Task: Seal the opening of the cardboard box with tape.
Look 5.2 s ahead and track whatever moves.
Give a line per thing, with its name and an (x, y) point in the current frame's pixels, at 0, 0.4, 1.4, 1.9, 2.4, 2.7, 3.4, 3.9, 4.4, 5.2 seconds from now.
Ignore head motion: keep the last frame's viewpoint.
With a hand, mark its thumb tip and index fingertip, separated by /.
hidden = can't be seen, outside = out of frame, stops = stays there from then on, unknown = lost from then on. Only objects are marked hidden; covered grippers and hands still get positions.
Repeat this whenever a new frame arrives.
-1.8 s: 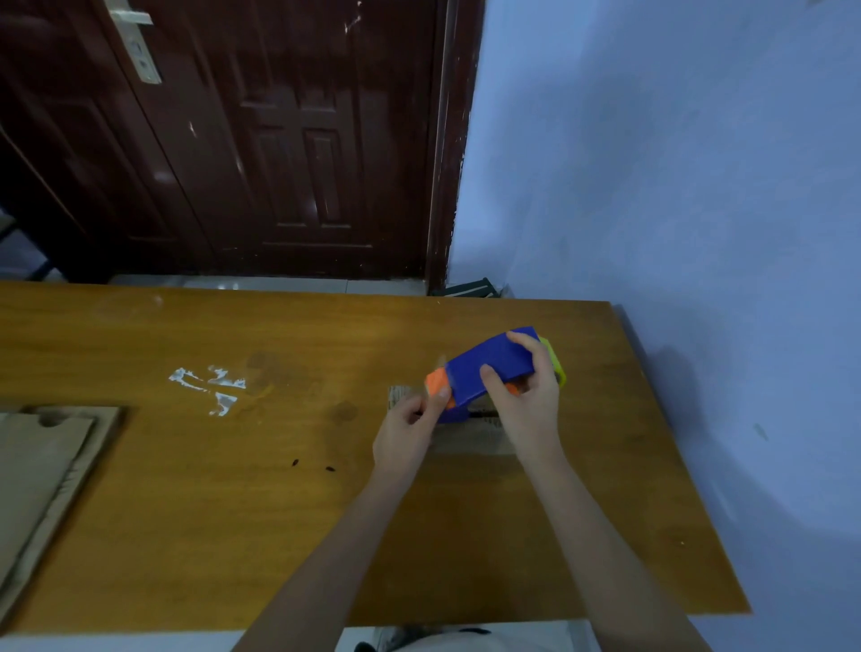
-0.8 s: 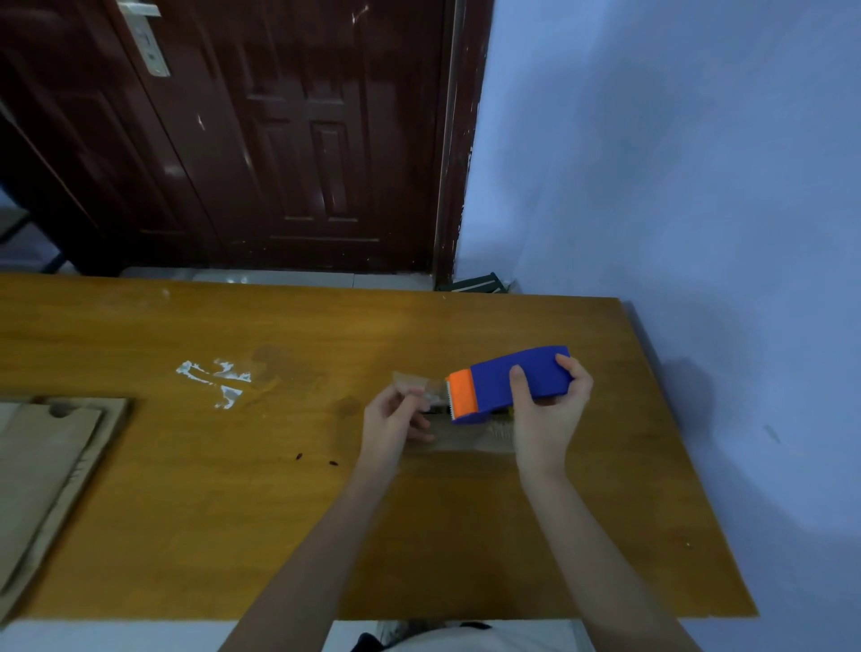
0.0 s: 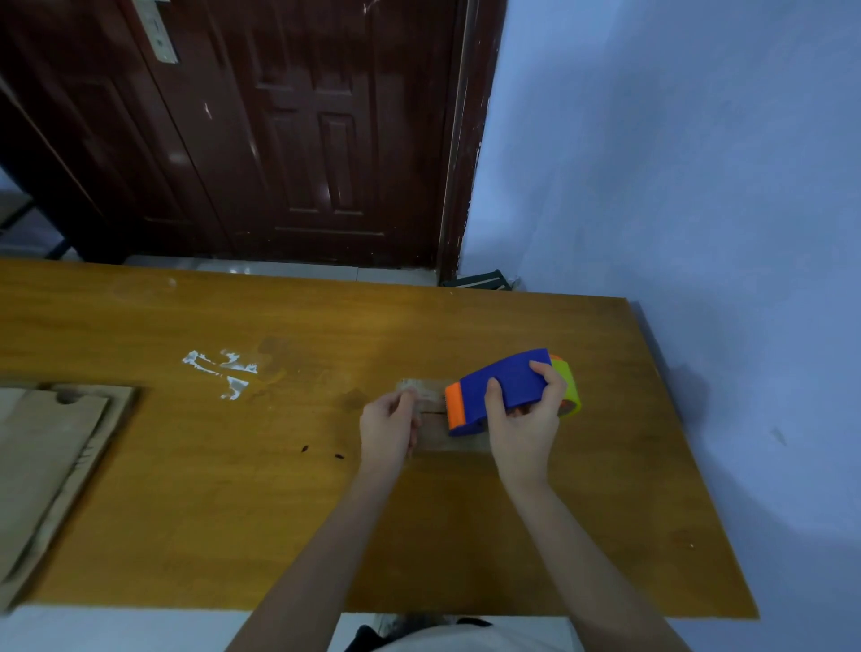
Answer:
blue and orange tape dispenser with yellow roll: (511, 390) (507, 383) (510, 387) (510, 388) (509, 392) (519, 389) (586, 385) (598, 390) (562, 387) (569, 389)
small cardboard box: (451, 419) (451, 419) (451, 419) (451, 419) (451, 419) (451, 419) (470, 414) (479, 414) (452, 408) (451, 411)
left hand: (409, 389)/(422, 413) (392, 387)/(386, 410) (395, 403)/(398, 428) (447, 413)/(424, 392) (472, 443)/(431, 406) (469, 441)/(427, 410) (466, 441)/(423, 406) (470, 442)/(428, 405) (471, 442)/(457, 386) (497, 447)/(474, 395)
right hand: (495, 382)/(529, 363) (476, 378)/(489, 361) (486, 380)/(501, 372) (488, 380)/(501, 371) (474, 394)/(509, 364) (498, 386)/(533, 372) (564, 377)/(603, 370) (559, 390)/(590, 374) (524, 387)/(550, 372) (532, 388)/(555, 373)

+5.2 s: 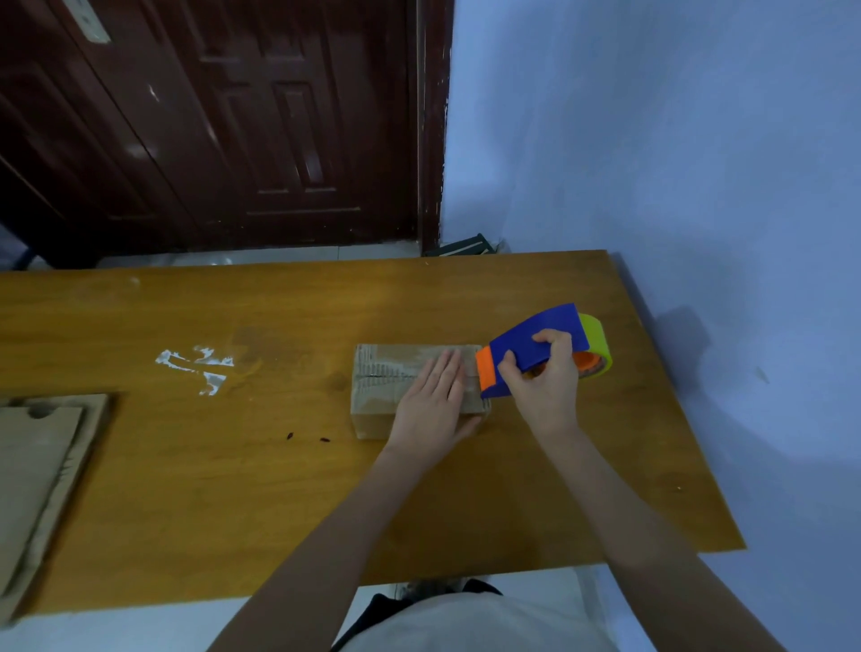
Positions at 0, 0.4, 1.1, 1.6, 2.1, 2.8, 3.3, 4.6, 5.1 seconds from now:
blue and orange tape dispenser with yellow roll: (543, 350) (538, 349) (574, 352) (545, 364) (541, 359) (570, 361) (575, 394) (557, 437) (582, 454)
left hand: (479, 414)/(452, 365) (482, 413)/(453, 358) (482, 422)/(449, 370) (486, 410)/(459, 351) (484, 416)/(453, 362) (486, 411)/(459, 351) (523, 421)/(513, 363) (537, 366)/(509, 397) (506, 361)/(516, 374)
right hand: (507, 352)/(529, 335) (501, 354)/(522, 330) (553, 346)/(585, 330) (524, 359)/(550, 344) (508, 355)/(534, 337) (541, 338)/(558, 326) (565, 349)/(581, 345) (535, 464)/(545, 408) (555, 462)/(558, 430)

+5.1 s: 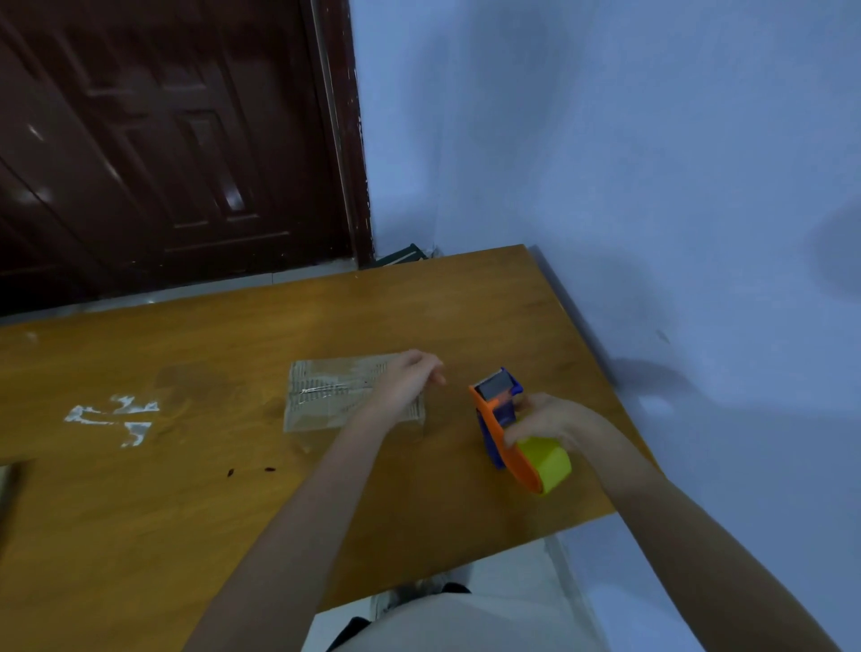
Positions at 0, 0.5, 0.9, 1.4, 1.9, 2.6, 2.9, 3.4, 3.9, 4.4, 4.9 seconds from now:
small cardboard box: (352, 397) (352, 397) (352, 397) (352, 397) (352, 397) (352, 392) (354, 391) (361, 389) (364, 383) (367, 377) (352, 379)
left hand: (436, 357)/(448, 368) (427, 389)/(439, 378) (419, 396)/(438, 387) (320, 397)/(300, 367) (367, 410)/(353, 387) (337, 402)/(284, 376) (339, 408)/(309, 391) (334, 395)/(281, 367) (356, 402)/(321, 389) (372, 410)/(331, 394) (368, 391)/(333, 357)
right hand: (497, 446)/(499, 416) (497, 422)/(521, 394) (486, 400)/(509, 391) (374, 399)/(385, 356) (368, 404)/(365, 376) (406, 392)/(421, 361) (406, 380)/(421, 346) (431, 374)/(449, 390) (377, 391)/(399, 379) (390, 370)/(405, 362) (503, 408)/(538, 371)

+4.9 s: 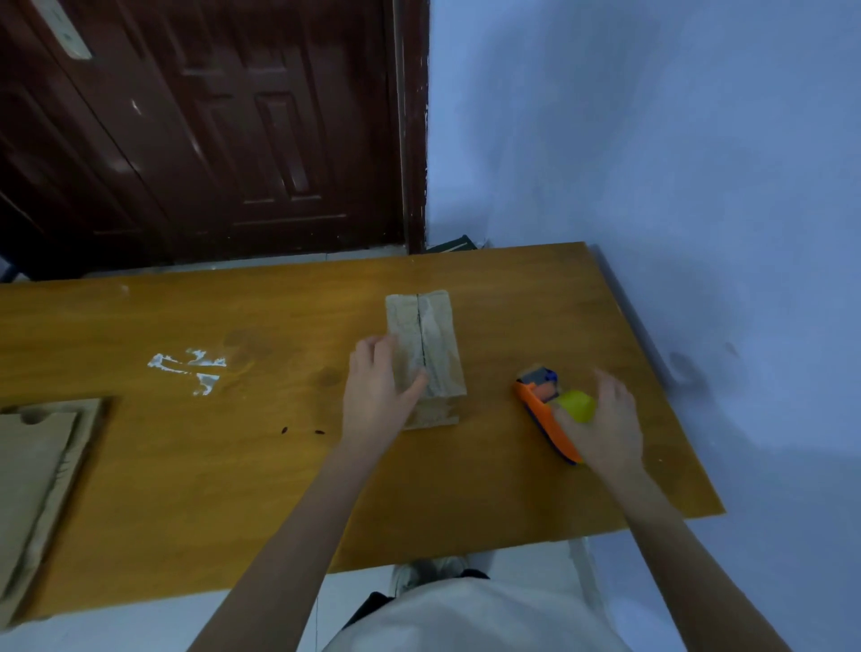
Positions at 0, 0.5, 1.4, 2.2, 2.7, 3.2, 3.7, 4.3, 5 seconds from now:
blue and orange tape dispenser with yellow roll: (557, 413) (568, 416) (574, 366) (504, 346) (501, 343) (486, 362) (471, 358) (471, 363) (472, 366)
left hand: (421, 368)/(390, 332) (492, 411)/(492, 380) (548, 403)/(548, 381) (420, 306)/(425, 314) (439, 348)/(452, 354) (421, 362)/(437, 378) (406, 367)/(417, 389) (401, 373)/(408, 393) (353, 371)/(356, 394)
right hand: (552, 401)/(591, 369) (576, 447)/(594, 423) (580, 355)/(587, 358) (500, 340)/(526, 299) (508, 331)/(539, 302) (487, 345)/(537, 329) (479, 331)/(531, 318) (484, 329)/(532, 321) (472, 345)/(527, 327)

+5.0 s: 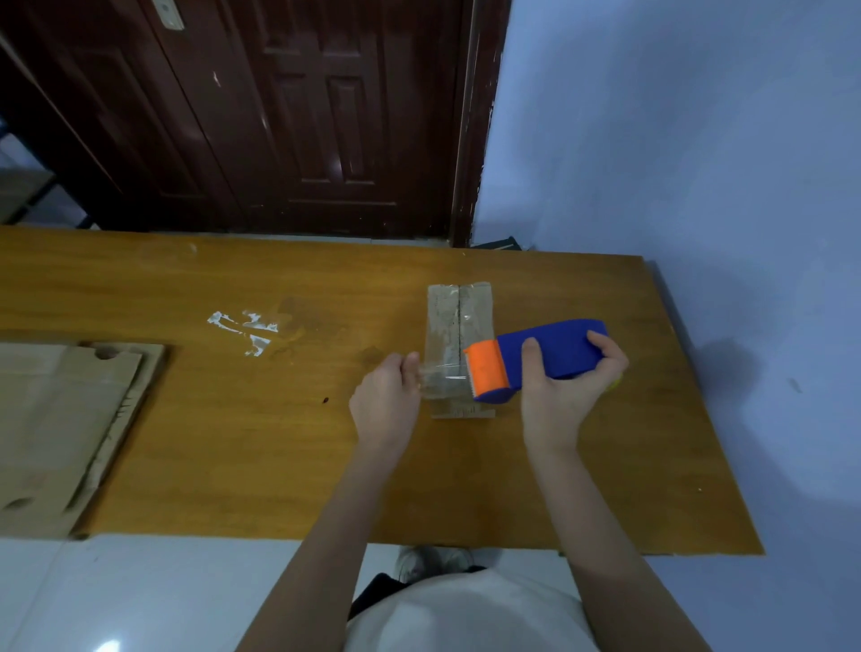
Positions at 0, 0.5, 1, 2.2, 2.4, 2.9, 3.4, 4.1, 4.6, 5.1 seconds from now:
blue and orange tape dispenser with yellow roll: (541, 359) (583, 358) (625, 357) (594, 360) (593, 366) (582, 374) (572, 372) (580, 372) (567, 379) (555, 384)

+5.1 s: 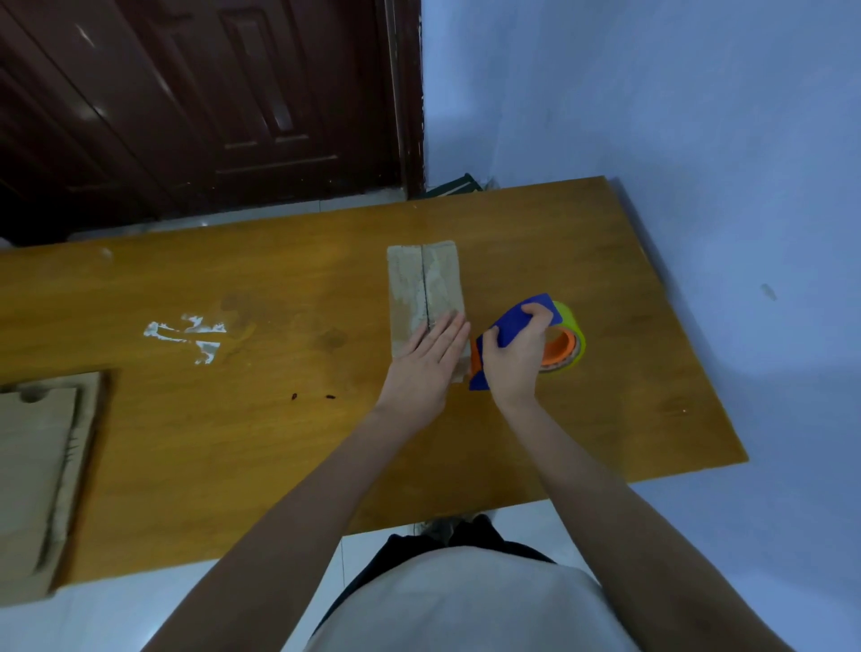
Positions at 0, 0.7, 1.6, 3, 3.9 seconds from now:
blue and orange tape dispenser with yellow roll: (529, 341) (572, 360) (583, 398) stops
small cardboard box: (426, 308) (426, 308) (426, 308) (416, 325) (434, 336)
left hand: (444, 367)/(465, 317) (510, 379)/(503, 299) (566, 368)/(568, 388) (385, 380)/(376, 359) (410, 394)/(395, 381)
right hand: (498, 325)/(524, 307) (578, 311)/(579, 326) (596, 365)/(575, 393) (461, 345)/(452, 338) (474, 386)/(476, 364)

